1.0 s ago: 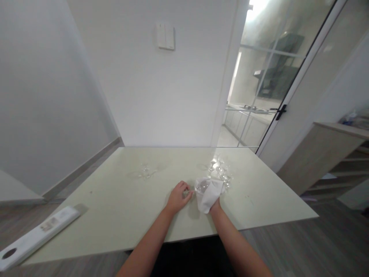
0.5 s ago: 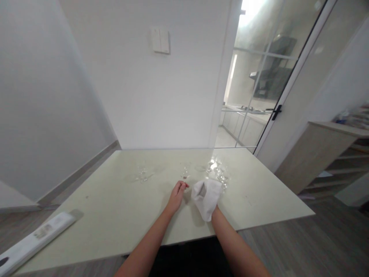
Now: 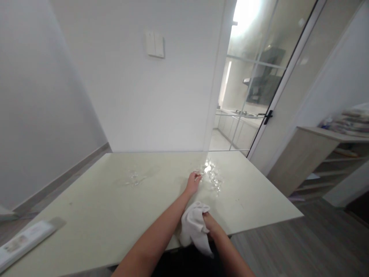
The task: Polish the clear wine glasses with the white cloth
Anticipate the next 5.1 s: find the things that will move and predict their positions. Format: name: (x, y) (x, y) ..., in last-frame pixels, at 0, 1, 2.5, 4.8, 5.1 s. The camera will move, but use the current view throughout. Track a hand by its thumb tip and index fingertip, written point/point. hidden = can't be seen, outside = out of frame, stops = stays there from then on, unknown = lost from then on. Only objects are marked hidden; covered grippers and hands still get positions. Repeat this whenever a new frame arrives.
clear wine glass: (133, 176) (133, 176) (133, 176) (186, 205) (191, 201)
left hand: (202, 176)/(200, 177) (204, 184)/(205, 183) (205, 185)/(207, 184) (179, 198)/(188, 193) (185, 201)/(190, 195)

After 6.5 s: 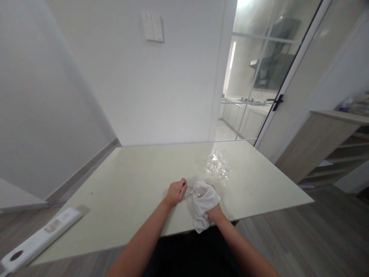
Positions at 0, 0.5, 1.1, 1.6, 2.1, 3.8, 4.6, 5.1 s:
white cloth: (204, 203) (204, 206) (204, 211) (204, 212) (205, 212) (202, 212) (204, 210) (206, 209)
clear wine glass: (197, 191) (197, 193) (199, 199) (199, 199) (199, 200) (196, 195) (201, 188) (204, 181)
left hand: (187, 186)/(186, 189) (186, 186)/(186, 189) (188, 189)/(188, 191) (187, 188)/(188, 190) (187, 189)/(187, 191) (184, 181)/(186, 187) (192, 189)/(189, 187) (202, 185)/(200, 181)
right hand: (197, 199)/(201, 187) (207, 192)/(204, 188) (203, 203)/(201, 199) (202, 204)/(200, 197) (200, 204)/(199, 195) (199, 201)/(194, 199) unknown

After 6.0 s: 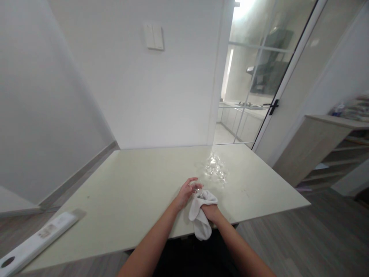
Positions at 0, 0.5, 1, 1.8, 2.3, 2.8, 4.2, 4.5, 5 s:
clear wine glass: (198, 190) (198, 190) (198, 189) (197, 189) (197, 189) (196, 189) (196, 188) (196, 188) (200, 175)
left hand: (193, 187)/(197, 180) (199, 192)/(197, 181) (199, 192)/(198, 183) (197, 188)/(198, 181) (197, 188)/(198, 182) (195, 184)/(194, 180) (192, 185)/(189, 173) (192, 185)/(189, 172) (204, 182)/(198, 169)

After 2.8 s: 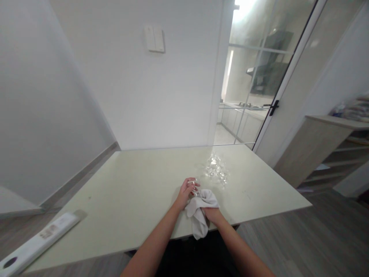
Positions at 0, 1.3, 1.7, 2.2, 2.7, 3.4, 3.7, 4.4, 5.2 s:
white cloth: (199, 211) (201, 209) (201, 211) (199, 216) (200, 216) (200, 216) (200, 217) (194, 214) (174, 199)
clear wine glass: (196, 190) (196, 189) (196, 189) (201, 175) (207, 171) (209, 172) (208, 172) (208, 172) hidden
left hand: (195, 185)/(195, 180) (193, 186)/(190, 174) (193, 186)/(189, 173) (204, 182)/(198, 170) (213, 183)/(207, 177) (213, 192)/(214, 185) (213, 192)/(214, 185) (176, 177)/(172, 171) unknown

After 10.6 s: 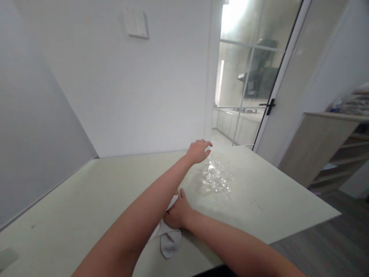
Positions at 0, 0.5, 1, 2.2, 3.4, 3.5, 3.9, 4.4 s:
white cloth: (169, 235) (169, 235) (169, 235) (165, 227) (170, 237) (171, 238) (165, 226) (171, 220)
bunch of clear wine glasses: (211, 170) (210, 172) (199, 167) (125, 183) (127, 183) (127, 183) (127, 183) hidden
bunch of clear wine glasses: (221, 182) (221, 182) (221, 182) (221, 182) (223, 182) (219, 181) (174, 176) (132, 201)
left hand: (210, 151)/(211, 147) (210, 161)/(214, 158) (196, 158)/(198, 156) (117, 174)/(126, 175) (221, 171)/(225, 174) (218, 171)/(222, 174) (169, 168)/(171, 170) (130, 190)/(129, 195)

